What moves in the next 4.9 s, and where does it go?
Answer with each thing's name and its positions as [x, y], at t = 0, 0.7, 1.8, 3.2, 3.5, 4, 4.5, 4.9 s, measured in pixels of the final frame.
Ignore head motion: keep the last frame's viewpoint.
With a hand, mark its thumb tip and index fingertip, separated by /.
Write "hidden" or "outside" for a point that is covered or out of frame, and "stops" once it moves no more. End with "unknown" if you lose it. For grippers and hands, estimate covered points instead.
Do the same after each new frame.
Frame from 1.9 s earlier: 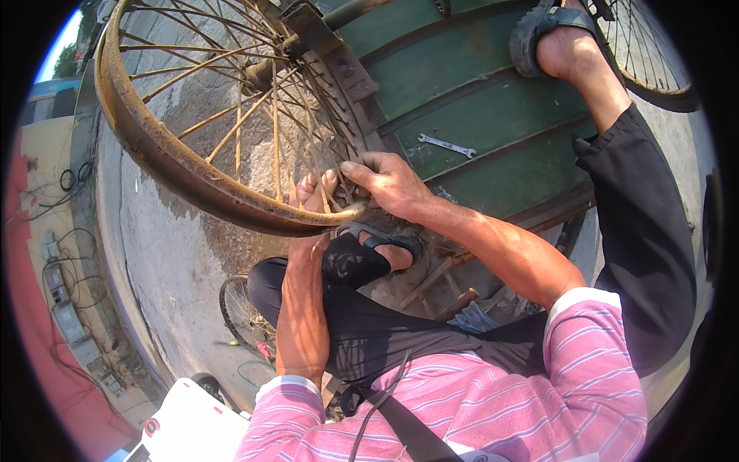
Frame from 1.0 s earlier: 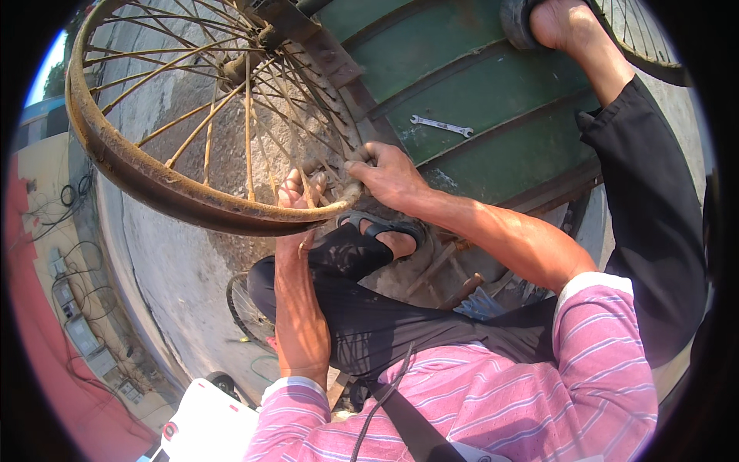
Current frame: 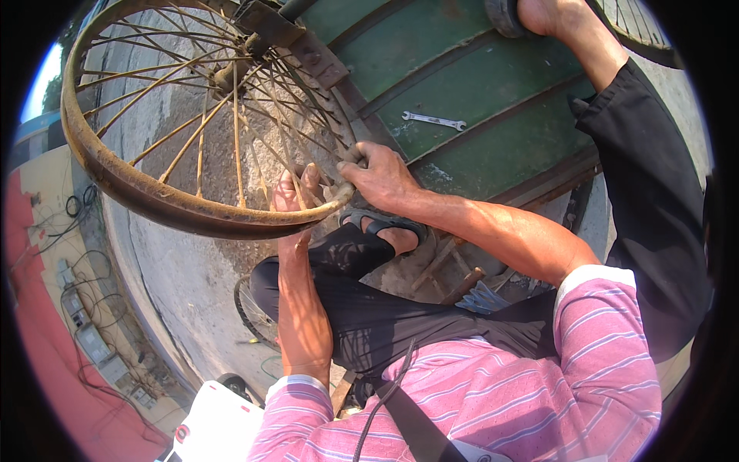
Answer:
left hand: [312, 166]/[316, 180] [318, 165]/[325, 163] [341, 161]/[329, 173] [257, 145]/[292, 129] [315, 161]/[315, 179] [313, 178]/[320, 173] [318, 185]/[320, 167] [321, 175]/[316, 168]
right hand: [343, 168]/[353, 168] [347, 168]/[354, 165] [348, 169]/[357, 163] [325, 182]/[335, 180] [324, 185]/[328, 182] [334, 176]/[342, 171] [324, 186]/[331, 185] [336, 186]/[346, 182]

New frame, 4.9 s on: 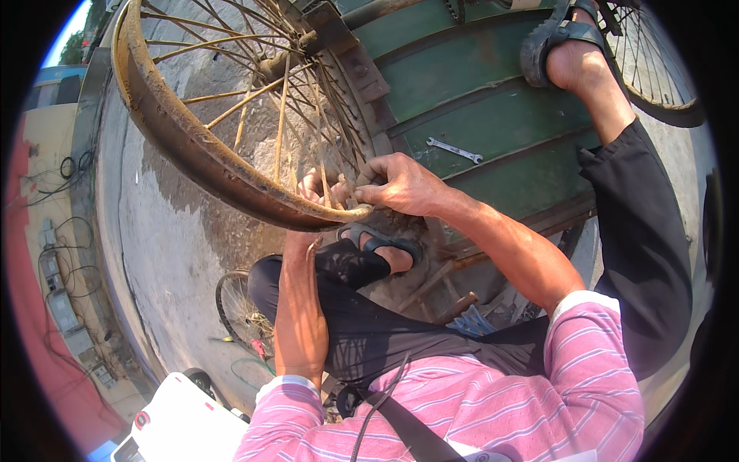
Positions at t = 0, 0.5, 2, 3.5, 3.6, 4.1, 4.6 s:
left hand: [343, 182]/[339, 175] [337, 185]/[346, 173] [339, 183]/[331, 169] [344, 190]/[343, 172] [349, 193]/[347, 173] [356, 191]/[339, 178] [368, 191]/[347, 171]
right hand: [358, 194]/[366, 193] [364, 170]/[373, 180] [366, 182]/[366, 184] [349, 173]/[351, 170] stops

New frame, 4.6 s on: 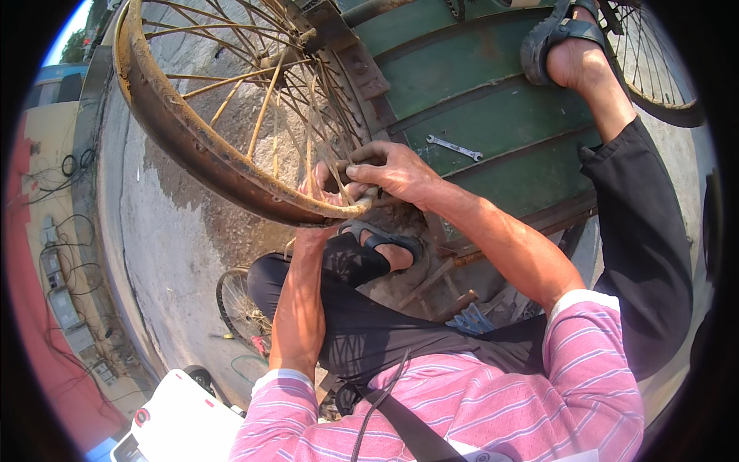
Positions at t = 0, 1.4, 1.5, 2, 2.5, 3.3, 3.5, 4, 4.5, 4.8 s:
small silver wrench: [455, 148] [455, 148] [455, 148] [455, 148] [455, 148] [455, 148] [455, 148] [453, 147] [452, 145] [432, 156]
left hand: [368, 188]/[348, 168] [352, 199]/[352, 183] [347, 198]/[346, 182] [346, 202]/[346, 187] [329, 180]/[328, 170] [332, 157]/[344, 156] [344, 157]/[355, 156] [326, 169]/[338, 167] stops
right hand: [351, 172]/[356, 164] [352, 181]/[354, 166] [349, 181]/[352, 170] [342, 187]/[350, 176] [338, 190]/[350, 178] [341, 194]/[349, 184] [344, 194]/[351, 187] [416, 162]/[423, 148] [461, 144]/[460, 136] [438, 161]/[435, 152]

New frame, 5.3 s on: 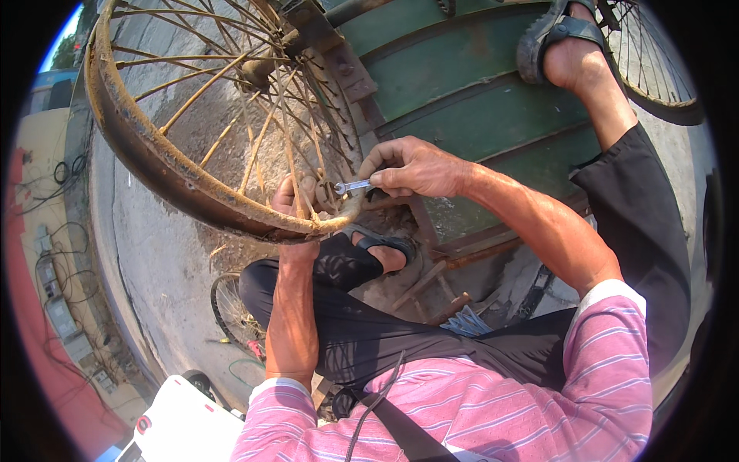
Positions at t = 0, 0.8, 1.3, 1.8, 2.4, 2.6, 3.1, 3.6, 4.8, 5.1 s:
small silver wrench: [367, 184] [356, 185] [367, 181] [360, 183] [352, 185] [348, 182] [344, 182] [326, 184] hidden hidden
left hand: [304, 177]/[314, 174] [311, 176]/[319, 174] [312, 178]/[318, 172] [310, 176]/[319, 173] [309, 175]/[321, 171] [309, 178]/[316, 173] [332, 186]/[331, 175] [311, 188]/[329, 170] [342, 191]/[333, 173] [338, 186]/[340, 176]
right hand: [371, 181]/[365, 185] [363, 181]/[361, 182] [375, 178]/[363, 177] [375, 180]/[359, 175] [358, 182]/[352, 175] [357, 183]/[346, 171] [374, 159]/[343, 163] [303, 196]/[306, 186] [344, 181]/[329, 171] [345, 196]/[330, 191]

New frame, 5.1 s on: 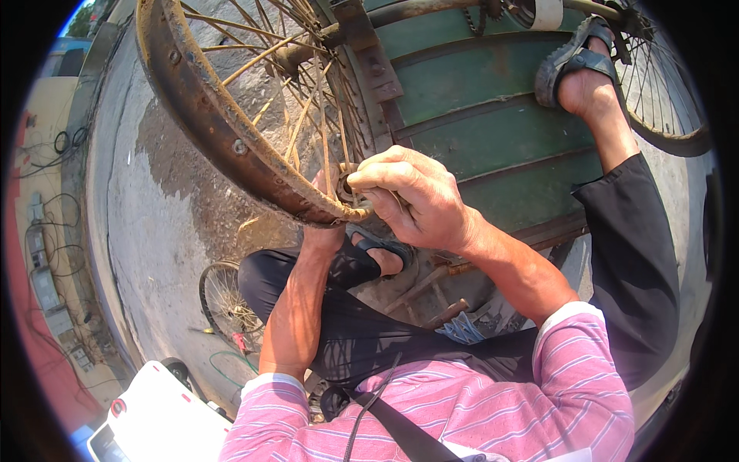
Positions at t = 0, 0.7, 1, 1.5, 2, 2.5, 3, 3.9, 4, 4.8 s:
rusty spoked wheel without tire: [264, 74] [275, 63] [275, 60] [271, 61] [268, 62] [267, 62] stops
left hand: [351, 182]/[354, 172] [350, 192]/[348, 172] [346, 190]/[346, 171] [353, 188]/[351, 178] [346, 169]/[362, 159] [342, 179]/[354, 169] [332, 171]/[347, 159] [342, 179]/[346, 165] [343, 179]/[345, 164] [327, 165]/[348, 154]
right hand: [369, 186]/[358, 178] [435, 108]/[437, 111] [456, 116]/[469, 109] [352, 188]/[369, 186] [364, 188]/[377, 181] [363, 184]/[370, 187] [349, 187]/[364, 177] [353, 194]/[364, 190] [355, 194]/[365, 189] [344, 193]/[366, 179]

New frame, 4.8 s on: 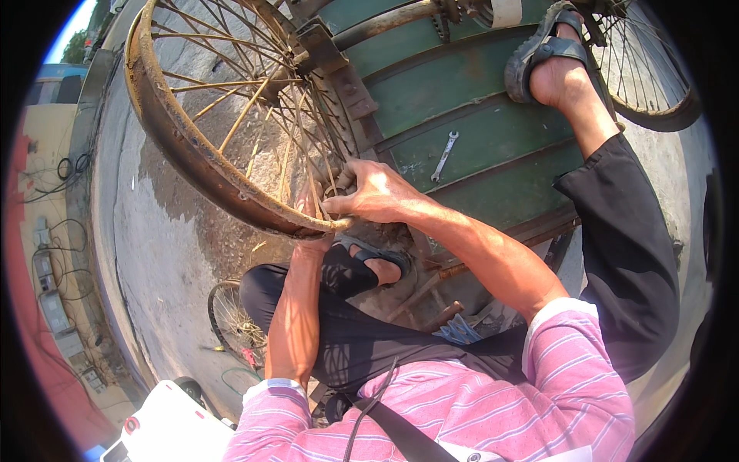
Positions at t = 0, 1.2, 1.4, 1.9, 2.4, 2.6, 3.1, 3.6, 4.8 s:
left hand: [314, 181]/[334, 169] [320, 193]/[331, 201] [326, 187]/[331, 195] [316, 203]/[313, 204] [321, 202]/[326, 199] [319, 204]/[323, 205] [311, 195]/[324, 198] [330, 189]/[326, 184] [321, 187]/[323, 186]
right hand: [330, 207]/[351, 192] [348, 192]/[353, 196] [350, 190]/[353, 196] [352, 191]/[357, 195] [354, 198]/[359, 199] stops

